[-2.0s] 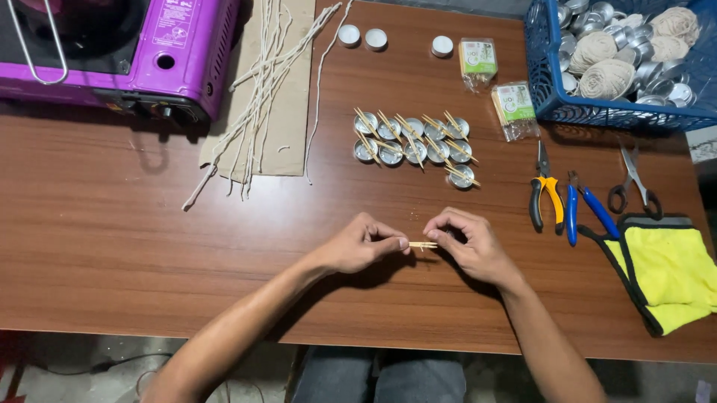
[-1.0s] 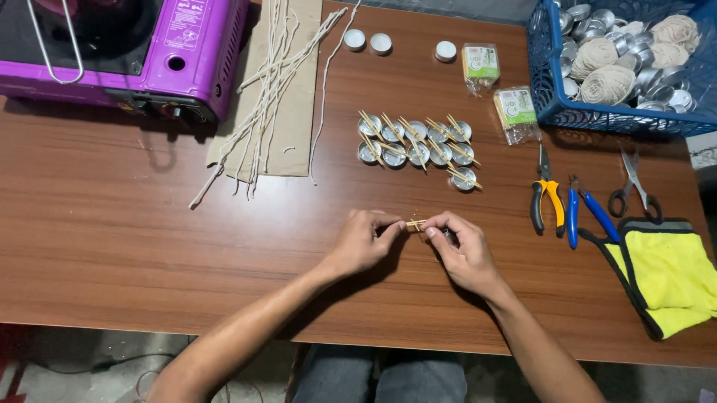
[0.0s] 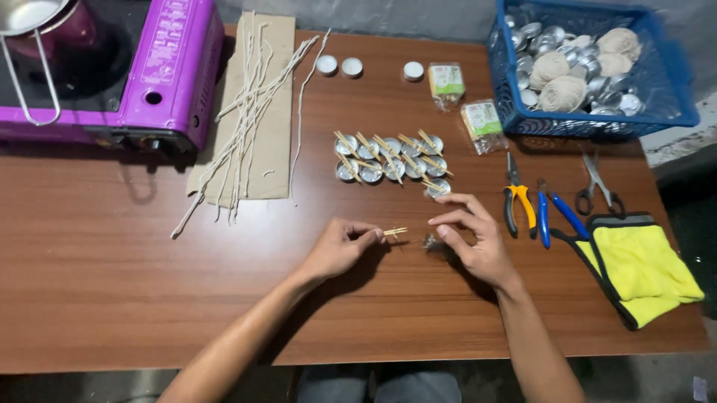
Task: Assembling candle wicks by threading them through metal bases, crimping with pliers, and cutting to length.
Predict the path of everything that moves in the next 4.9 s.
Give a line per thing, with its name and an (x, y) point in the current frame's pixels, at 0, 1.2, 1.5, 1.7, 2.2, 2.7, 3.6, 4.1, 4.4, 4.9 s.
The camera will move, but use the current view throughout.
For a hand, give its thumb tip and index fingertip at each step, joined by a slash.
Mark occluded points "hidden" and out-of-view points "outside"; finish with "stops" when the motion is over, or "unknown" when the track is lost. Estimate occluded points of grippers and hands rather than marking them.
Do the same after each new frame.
coil of thin metal wire: (438, 245) (439, 261) stops
blue-handled wire cutters: (552, 210) (505, 212) (448, 230) (447, 233) (438, 237) (436, 238) (448, 233) (539, 205) (562, 198) (551, 196)
left hand: (382, 243)/(391, 242) (379, 234)/(388, 233) (380, 237)/(389, 236) (382, 236)/(390, 235) (383, 238)/(390, 237) (383, 238)/(390, 238) (381, 239)/(390, 239) (379, 231)/(388, 238) stops
right hand: (440, 226)/(430, 223) (499, 210)/(504, 217) (440, 232)/(462, 235) (434, 233)/(454, 240) (425, 240)/(449, 242) (425, 239)/(447, 241) (437, 232)/(461, 240) (525, 204)/(542, 217) (549, 190)/(565, 203) (551, 193)/(565, 194)

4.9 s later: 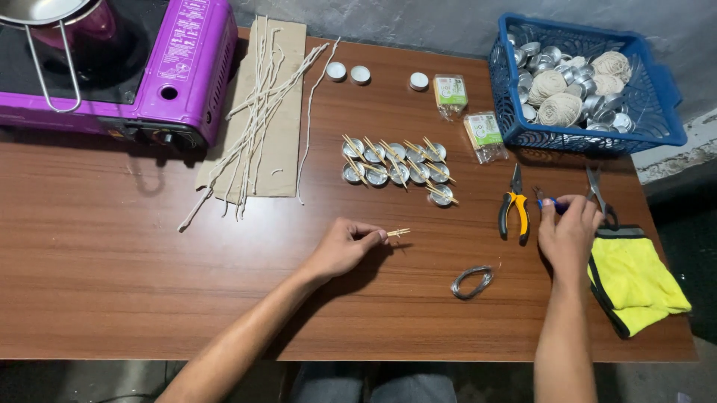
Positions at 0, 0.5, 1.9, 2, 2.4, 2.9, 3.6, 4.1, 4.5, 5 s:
wire-bound pair of toothpicks: (394, 233) (394, 233) (398, 243) (399, 243) (405, 240) (405, 240) (405, 242) (401, 231) stops
coil of thin metal wire: (472, 281) (472, 278) (493, 190) stops
left hand: (385, 232)/(394, 244) (385, 232)/(395, 245) (384, 244)/(395, 249) (387, 244)/(396, 248) (391, 253)/(390, 250) (386, 245)/(385, 246) (383, 248)/(392, 243) (381, 237)/(387, 233) stops
right hand: (549, 204)/(562, 205) (477, 288)/(478, 266) (407, 245)/(400, 241) (407, 244)/(401, 241) (413, 240)/(407, 235) (416, 241)/(409, 236) (417, 244)/(409, 239) (497, 204)/(500, 206) (498, 213)/(517, 217) (502, 219)/(525, 208)

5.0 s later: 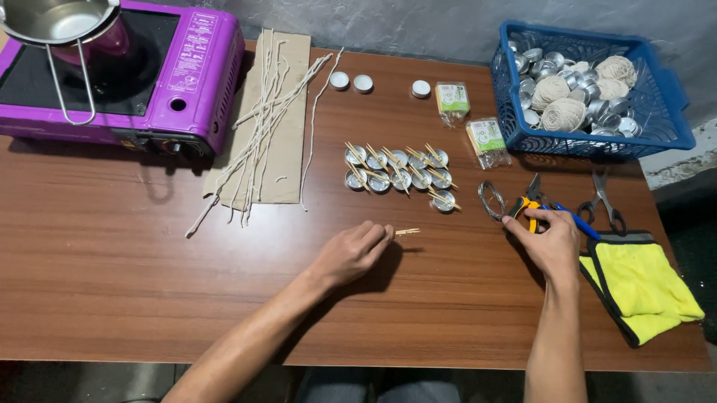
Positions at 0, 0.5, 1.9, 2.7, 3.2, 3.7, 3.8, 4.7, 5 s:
wire-bound pair of toothpicks: (403, 232) (404, 231) (404, 233) (394, 211) (400, 218) (400, 219) (401, 219) (396, 217) (394, 217)
yellow and black needle-nose pliers: (529, 205) (543, 203) (511, 209) (443, 241) (436, 246) (434, 246) (434, 246) (428, 244) (425, 245)
left hand: (387, 237)/(387, 234) (382, 238)/(391, 229) (387, 236)/(386, 234) (375, 224)/(373, 231) (383, 229)/(381, 231) (382, 232)/(384, 226) (382, 231)/(383, 226) (387, 222)/(389, 239) (385, 225)/(390, 241)
right hand: (508, 224)/(531, 213) (570, 214)/(559, 200) (509, 237)/(494, 226) (448, 243)/(453, 274) (446, 246)/(457, 275) (444, 252)/(448, 278) (444, 251)/(449, 277) (442, 249)/(443, 278) (437, 253)/(439, 279)

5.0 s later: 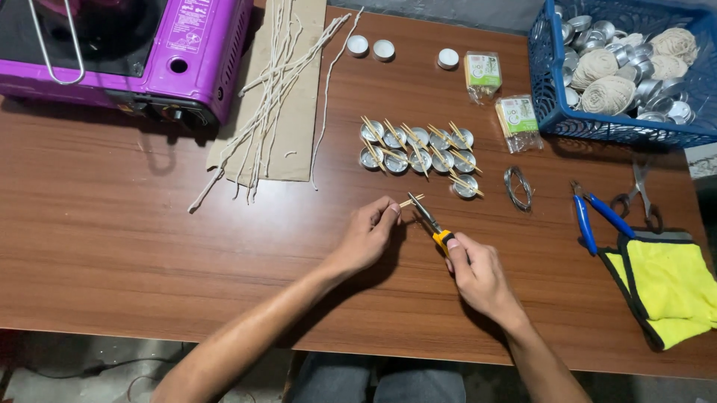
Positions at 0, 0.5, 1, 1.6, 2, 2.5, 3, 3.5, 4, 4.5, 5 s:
wire-bound pair of toothpicks: (409, 201) (410, 203) (413, 205) (408, 206) (409, 226) (413, 234) stops
yellow and black needle-nose pliers: (443, 236) (444, 232) (442, 236) (451, 227) (483, 224) (476, 237) (472, 243) stops
left hand: (398, 210)/(403, 228) (400, 212)/(401, 226) (402, 214)/(401, 228) (397, 211)/(394, 226) (395, 223)/(385, 239) (397, 229)/(387, 247) (400, 231)/(390, 251) (401, 232)/(388, 248) (402, 233)/(387, 249) (403, 233)/(388, 250) (401, 233)/(383, 248)
right hand: (453, 243)/(453, 270) (456, 238)/(451, 261) (452, 235)/(450, 269) (460, 235)/(462, 261) (486, 234)/(484, 258) (467, 254)/(490, 254) (468, 258)/(487, 260) (468, 259)/(487, 263) stops

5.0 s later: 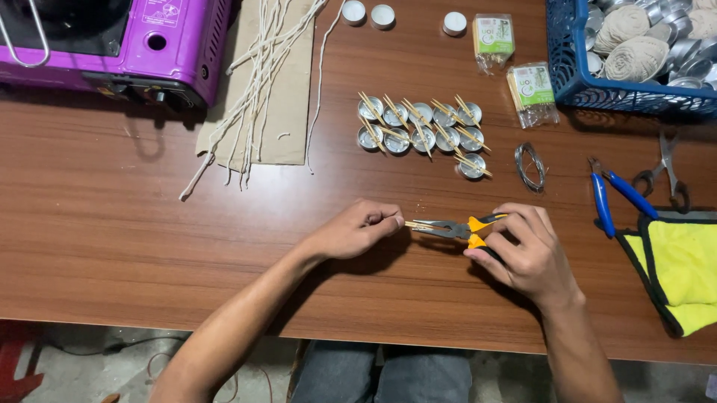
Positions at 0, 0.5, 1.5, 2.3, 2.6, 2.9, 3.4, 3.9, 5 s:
wire-bound pair of toothpicks: (414, 224) (414, 225) (417, 225) (418, 225) (427, 231) (430, 234) (433, 232) (427, 210) (411, 190)
yellow and black needle-nose pliers: (475, 232) (473, 233) (476, 234) (483, 217) (500, 209) (463, 222) (465, 215) (467, 203) (441, 224)
left hand: (400, 219)/(380, 234) (400, 220)/(381, 237) (404, 222)/(391, 239) (401, 224)/(395, 239) (414, 234)/(404, 248) (418, 234)/(405, 250) (422, 228)/(417, 248) (414, 213)/(408, 229) (399, 201)/(404, 215)
right hand: (469, 248)/(495, 252) (465, 250)/(491, 247) (467, 249)/(493, 248) (482, 231)/(500, 244) (463, 245)/(472, 219) (438, 238)/(440, 235) (442, 229)/(460, 242) (467, 213)/(453, 226) (454, 229)/(430, 248)

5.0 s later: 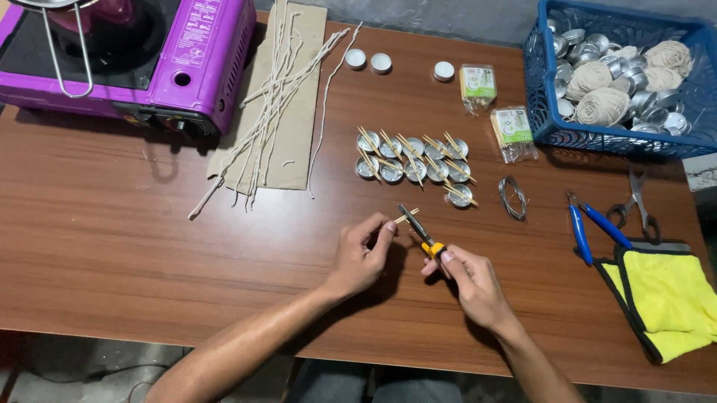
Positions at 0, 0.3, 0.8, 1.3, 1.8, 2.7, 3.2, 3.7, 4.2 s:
wire-bound pair of toothpicks: (404, 216) (406, 219) (408, 219) (410, 224) (411, 224) (406, 231) (407, 241) (408, 248) (411, 250)
yellow and black needle-nose pliers: (432, 249) (433, 249) (432, 248) (435, 255) (437, 254) (453, 242) (476, 240) (475, 251) (468, 257)
left hand: (393, 226)/(398, 239) (395, 227)/(398, 240) (399, 227)/(398, 244) (401, 230)/(399, 246) (402, 228)/(399, 245) (396, 231)/(388, 248) (394, 240)/(388, 254) (400, 247)/(382, 259) (402, 250)/(388, 262)
right hand: (444, 254)/(422, 271) (442, 250)/(431, 277) (441, 253)/(439, 280) (445, 255)/(433, 282) (444, 255)/(433, 280) (454, 245)/(443, 271) (471, 255)/(493, 260) (468, 265)/(489, 269) (465, 270)/(485, 274)

